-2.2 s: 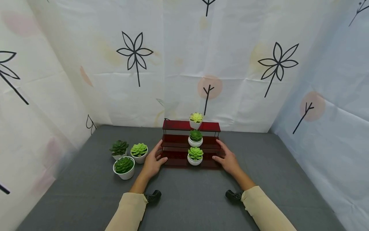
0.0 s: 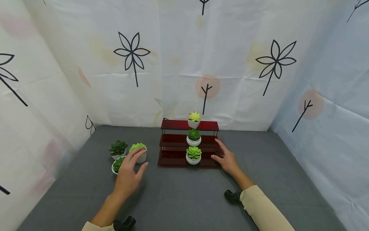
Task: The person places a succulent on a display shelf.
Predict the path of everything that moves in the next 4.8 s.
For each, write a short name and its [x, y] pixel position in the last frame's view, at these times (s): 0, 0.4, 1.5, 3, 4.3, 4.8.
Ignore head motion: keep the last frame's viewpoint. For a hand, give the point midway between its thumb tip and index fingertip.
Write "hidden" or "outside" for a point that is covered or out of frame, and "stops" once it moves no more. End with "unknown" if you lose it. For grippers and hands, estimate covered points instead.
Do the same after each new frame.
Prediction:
green succulent in round white pot: [118, 166] [118, 166] [123, 167] [138, 144] [165, 119] [169, 118]
left hand: [145, 158] [130, 162] [121, 166] [137, 142] [163, 117] [168, 116]

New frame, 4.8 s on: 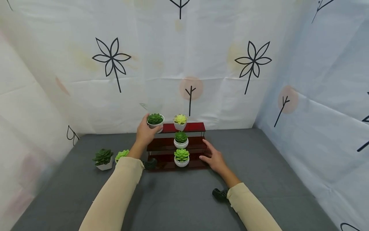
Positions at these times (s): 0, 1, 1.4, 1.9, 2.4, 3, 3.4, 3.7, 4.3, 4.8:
left hand: [154, 119] [150, 120] [145, 124] [140, 140] [132, 150] [120, 158] [122, 158] [123, 156] [125, 154] [123, 156]

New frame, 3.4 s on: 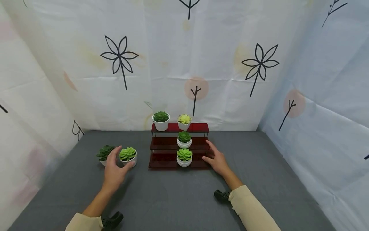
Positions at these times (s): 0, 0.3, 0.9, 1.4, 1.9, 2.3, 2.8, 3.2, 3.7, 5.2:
light green succulent in round white pot: [128, 157] [128, 157] [128, 157] [128, 156] [128, 156] [129, 153] [136, 147] [143, 144] [153, 140] [162, 137]
left hand: [125, 155] [126, 152] [128, 152] [126, 153] [126, 156] [127, 151] [135, 146] [142, 143] [152, 139] [159, 136]

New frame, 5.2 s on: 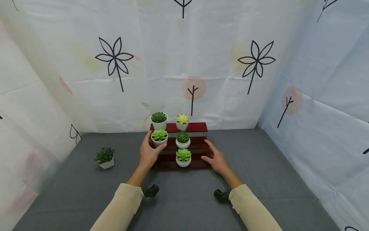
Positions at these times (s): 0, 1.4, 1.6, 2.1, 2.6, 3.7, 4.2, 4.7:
left hand: [157, 137] [122, 141] [117, 143] [109, 148] [106, 151] [101, 157] [101, 160] [106, 162]

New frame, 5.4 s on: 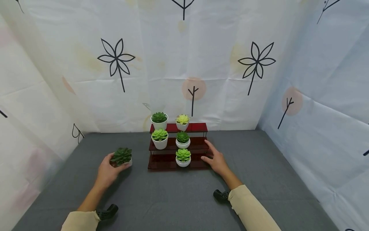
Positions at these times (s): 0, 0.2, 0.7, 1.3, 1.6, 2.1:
dark green succulent in angular white pot: [122, 158] [126, 158] [140, 156] [153, 157] [155, 156] [158, 155]
left hand: [121, 159] [126, 159] [139, 159] [152, 159] [153, 158] [156, 158]

